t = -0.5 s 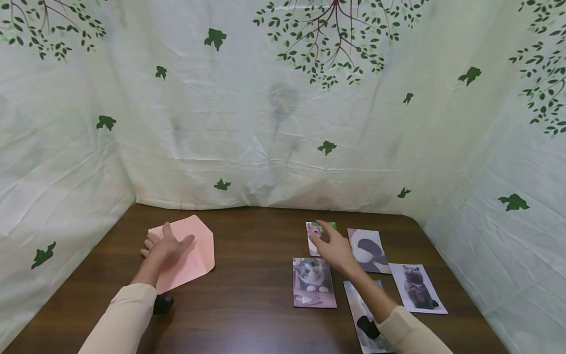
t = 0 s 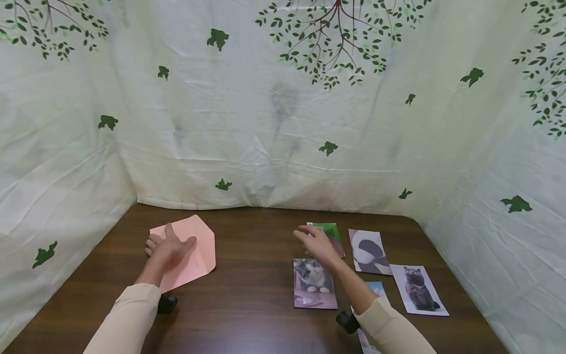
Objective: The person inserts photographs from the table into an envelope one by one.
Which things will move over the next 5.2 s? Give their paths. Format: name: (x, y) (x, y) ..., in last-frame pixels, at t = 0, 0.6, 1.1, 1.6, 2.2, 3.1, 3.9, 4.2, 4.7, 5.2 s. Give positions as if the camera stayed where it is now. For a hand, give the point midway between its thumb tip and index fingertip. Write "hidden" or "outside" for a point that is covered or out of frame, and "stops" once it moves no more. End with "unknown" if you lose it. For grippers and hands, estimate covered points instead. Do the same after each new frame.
pink envelope: (185, 253) (184, 254) (183, 253) (184, 252) (206, 252) (238, 257) (245, 258) stops
left hand: (171, 232) (171, 235) (171, 239) (173, 236) (199, 232) (236, 237) (242, 238) stops
right hand: (287, 228) (266, 233) (258, 236) (258, 236) (269, 233) (304, 229) (361, 222) (384, 228) (408, 239) (422, 251)

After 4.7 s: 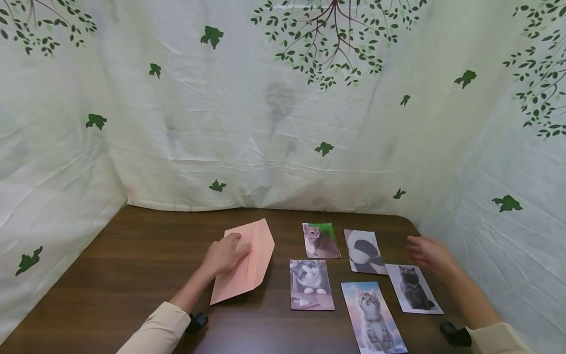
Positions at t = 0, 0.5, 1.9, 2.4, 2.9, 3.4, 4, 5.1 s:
right hand: (403, 238) (417, 250) (421, 273) (419, 275) (418, 277) (411, 276) (411, 277) (419, 269)

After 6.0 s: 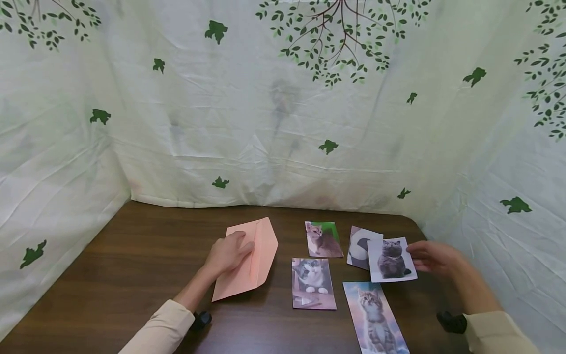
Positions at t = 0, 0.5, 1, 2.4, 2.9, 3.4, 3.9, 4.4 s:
dark gray cat photo with white background: (392, 260) (367, 249) (348, 244) (313, 232) (301, 233) (291, 237) (284, 243) (276, 245)
right hand: (397, 248) (372, 237) (355, 231) (320, 220) (309, 220) (299, 224) (292, 227) (284, 229)

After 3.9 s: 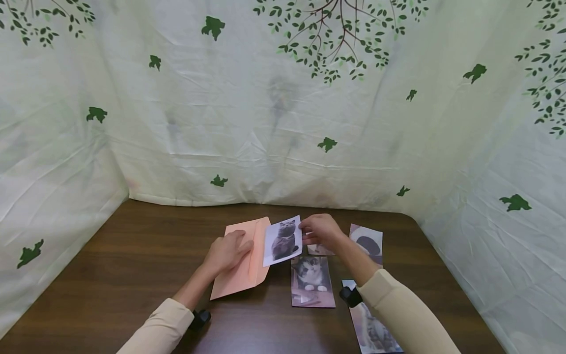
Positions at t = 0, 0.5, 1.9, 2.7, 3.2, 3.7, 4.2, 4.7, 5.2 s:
dark gray cat photo with white background: (283, 241) (275, 243) (263, 248) (260, 251) (258, 251) (255, 252) stops
right hand: (291, 225) (282, 227) (268, 233) (262, 238) (258, 240) (254, 240) (250, 240) (248, 242) (246, 244)

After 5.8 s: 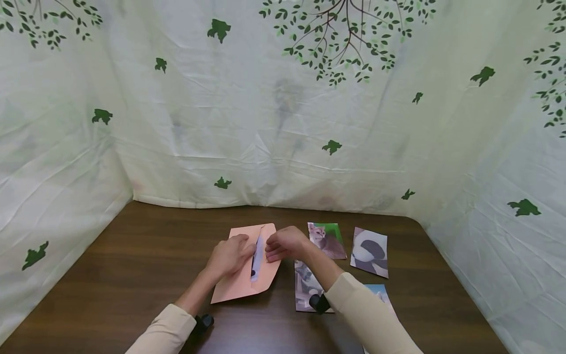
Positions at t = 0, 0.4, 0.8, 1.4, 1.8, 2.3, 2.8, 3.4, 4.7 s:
tabby kitten photo with pastel background: (378, 295) (378, 295) (378, 295) (378, 295) (378, 295) (378, 295) (378, 295) (379, 321) (378, 310)
right hand: (258, 244) (276, 233) (303, 229) (340, 235) (360, 250) (372, 270) (377, 282) (374, 284) (373, 273)

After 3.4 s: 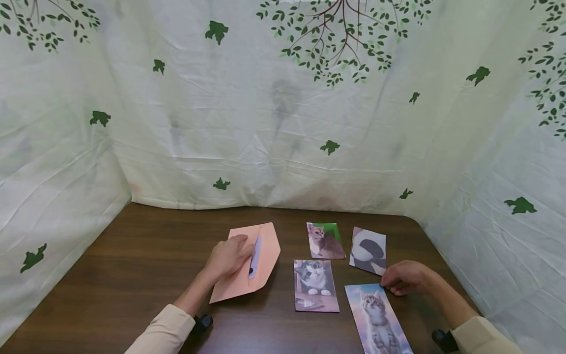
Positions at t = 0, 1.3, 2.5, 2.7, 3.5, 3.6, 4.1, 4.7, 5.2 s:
tabby kitten photo with pastel background: (378, 319) (377, 307) (373, 297) (371, 292) (356, 263) (354, 259) (340, 242) (323, 236) (307, 235)
right hand: (373, 284) (372, 272) (370, 266) (368, 262) (359, 238) (358, 235) (345, 220) (329, 216) (315, 215)

